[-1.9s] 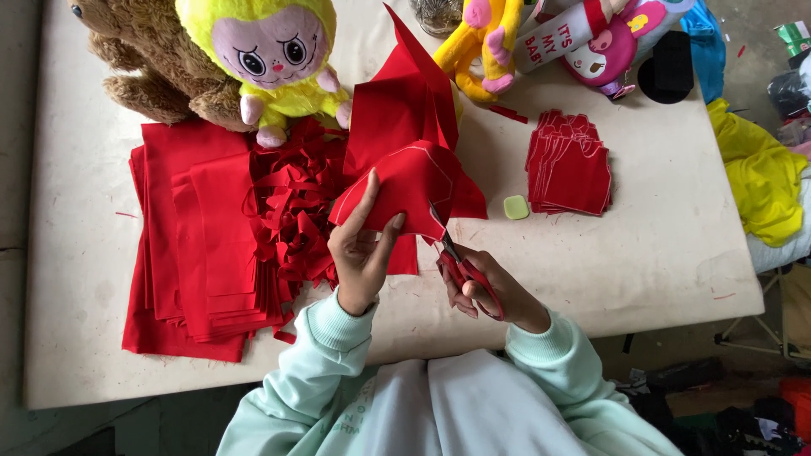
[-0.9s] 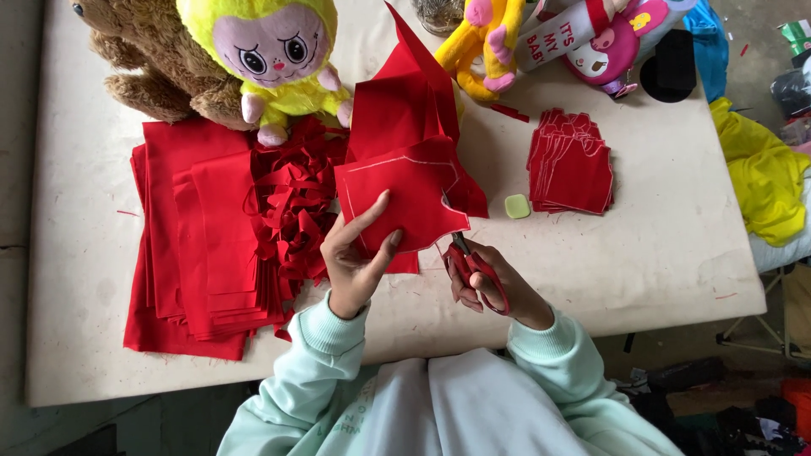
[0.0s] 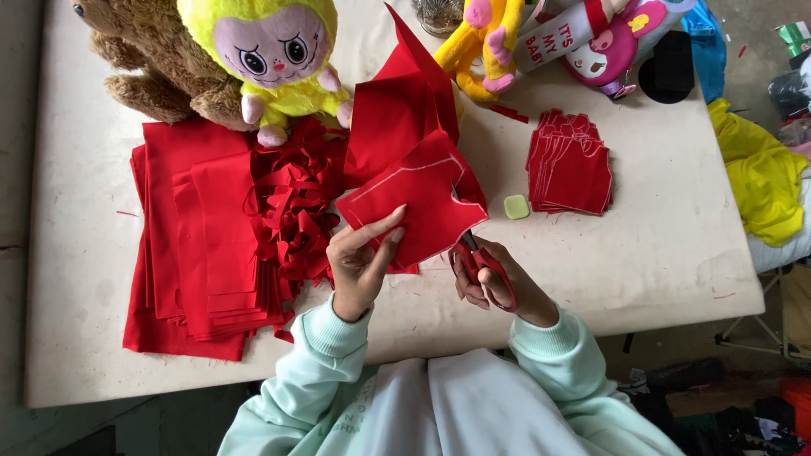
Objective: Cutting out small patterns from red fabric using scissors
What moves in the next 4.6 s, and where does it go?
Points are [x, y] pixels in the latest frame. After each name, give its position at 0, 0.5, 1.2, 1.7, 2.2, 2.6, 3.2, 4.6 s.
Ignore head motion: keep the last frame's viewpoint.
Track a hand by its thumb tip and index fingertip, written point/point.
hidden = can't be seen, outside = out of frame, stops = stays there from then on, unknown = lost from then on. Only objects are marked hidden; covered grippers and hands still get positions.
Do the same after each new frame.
red fabric piece with white pattern outline: [416, 203] [433, 212] [437, 233] stops
red-handled scissors: [475, 251] [483, 255] [492, 274] [490, 278] [490, 278] [487, 277] [488, 277] [486, 269]
left hand: [398, 234]/[395, 213] [407, 238]/[406, 213] [413, 243]/[418, 220] [426, 251]/[425, 204] [428, 253]/[430, 208] [426, 252]/[428, 206] [428, 251]/[424, 201] [429, 250]/[424, 201]
right hand: [483, 275]/[457, 275] [484, 266]/[445, 265] [479, 278]/[456, 280] [471, 279]/[454, 285] [469, 278]/[451, 278] [468, 276]/[456, 286] [469, 275]/[448, 271] [470, 269]/[454, 259]

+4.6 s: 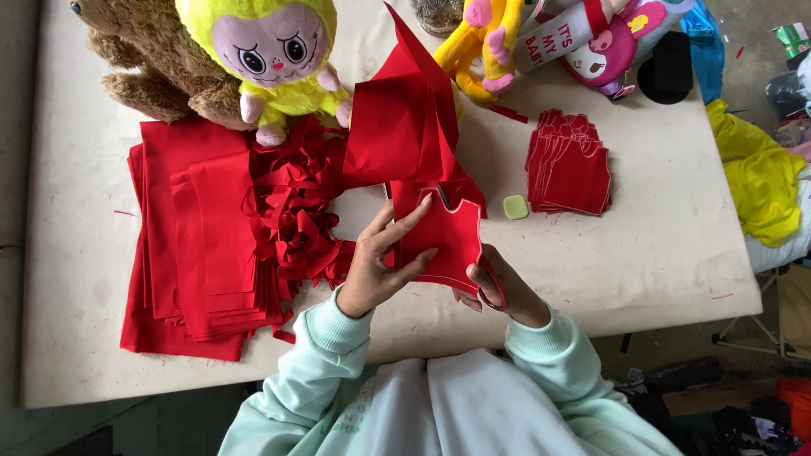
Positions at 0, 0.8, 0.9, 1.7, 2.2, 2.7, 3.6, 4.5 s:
red fabric piece with white pattern outline: [436, 237] [438, 240] [438, 240] [451, 215] [453, 206] [410, 195] [403, 200] [403, 200]
red-handled scissors: [485, 270] [486, 266] [487, 266] [493, 251] [483, 251] [466, 237] stops
left hand: [429, 250]/[424, 201] [426, 255]/[425, 207] [426, 254]/[424, 206] [429, 239]/[410, 181] [432, 228]/[431, 199] [414, 211]/[399, 188] [406, 219]/[394, 190] [403, 221]/[390, 194]
right hand: [470, 269]/[454, 259] [471, 273]/[458, 255] [473, 271]/[460, 256] [481, 237]/[451, 250] [476, 230]/[446, 247] [469, 255]/[442, 259] stops

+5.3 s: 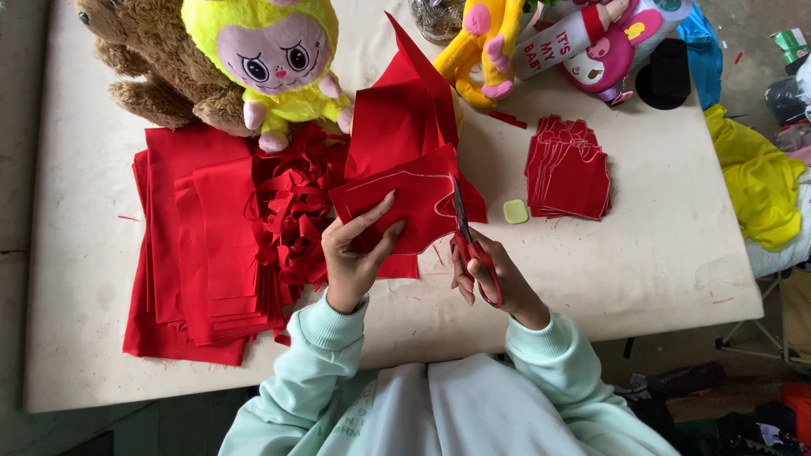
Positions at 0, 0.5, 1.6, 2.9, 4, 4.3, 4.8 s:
red fabric piece with white pattern outline: [400, 203] [403, 203] [400, 200] [369, 171] [385, 186] stops
red-handled scissors: [468, 241] [469, 239] [467, 238] [448, 253] stops
left hand: [402, 224]/[392, 197] [405, 225]/[394, 198] [396, 217]/[378, 183] [394, 207]/[362, 173] [400, 215]/[378, 185] [395, 214]/[372, 185] [393, 213]/[369, 183]
right hand: [472, 265]/[450, 265] [469, 263]/[452, 262] [463, 253]/[455, 265] [453, 281]/[435, 277] [458, 281]/[444, 278] [456, 279]/[445, 277] [451, 274]/[446, 278]

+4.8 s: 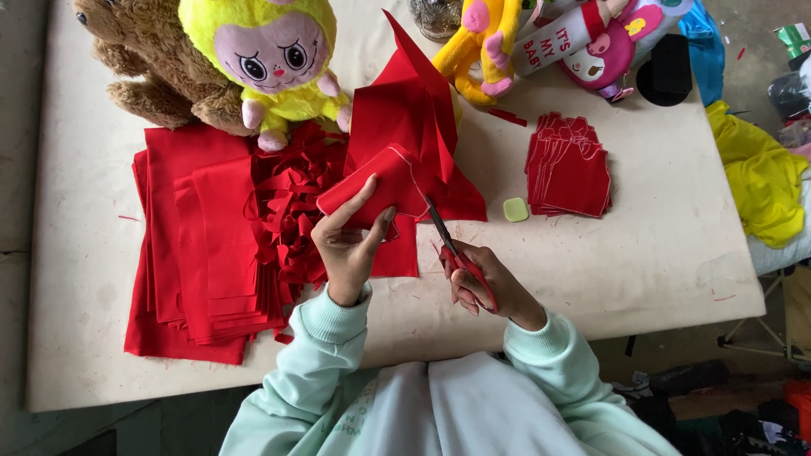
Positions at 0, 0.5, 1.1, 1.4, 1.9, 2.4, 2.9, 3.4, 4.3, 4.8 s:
left hand: [391, 212]/[368, 182] [404, 215]/[375, 182] [404, 215]/[374, 181] [403, 215]/[374, 181] [405, 221]/[381, 189] [405, 217]/[378, 184] [405, 217]/[381, 185] [410, 222]/[386, 189] stops

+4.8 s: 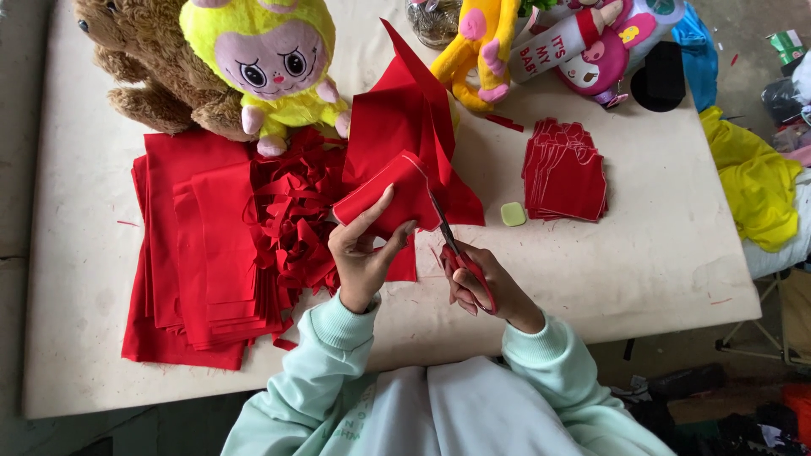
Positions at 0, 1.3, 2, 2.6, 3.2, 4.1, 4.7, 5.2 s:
red fabric piece with white pattern outline: [394, 195] [400, 198] [407, 204] [412, 210] [412, 208] [414, 212] [400, 203] [386, 196]
left hand: [410, 227]/[387, 195] [417, 230]/[394, 196] [428, 234]/[401, 195] [429, 236]/[402, 199] [435, 237]/[404, 200] [427, 229]/[405, 201] [411, 230]/[389, 201] [403, 231]/[382, 195]

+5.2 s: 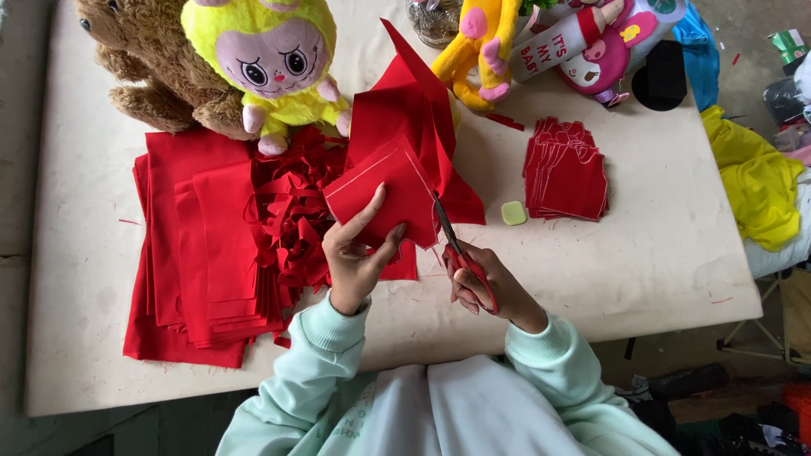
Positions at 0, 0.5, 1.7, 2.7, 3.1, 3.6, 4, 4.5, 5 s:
red fabric piece with white pattern outline: [387, 195] [390, 196] [392, 195] [398, 196] [398, 196] [402, 199] stops
left hand: [404, 230]/[382, 195] [407, 232]/[389, 192] [409, 231]/[391, 189] [412, 233]/[397, 189] [412, 232]/[397, 188] [417, 234]/[401, 190] stops

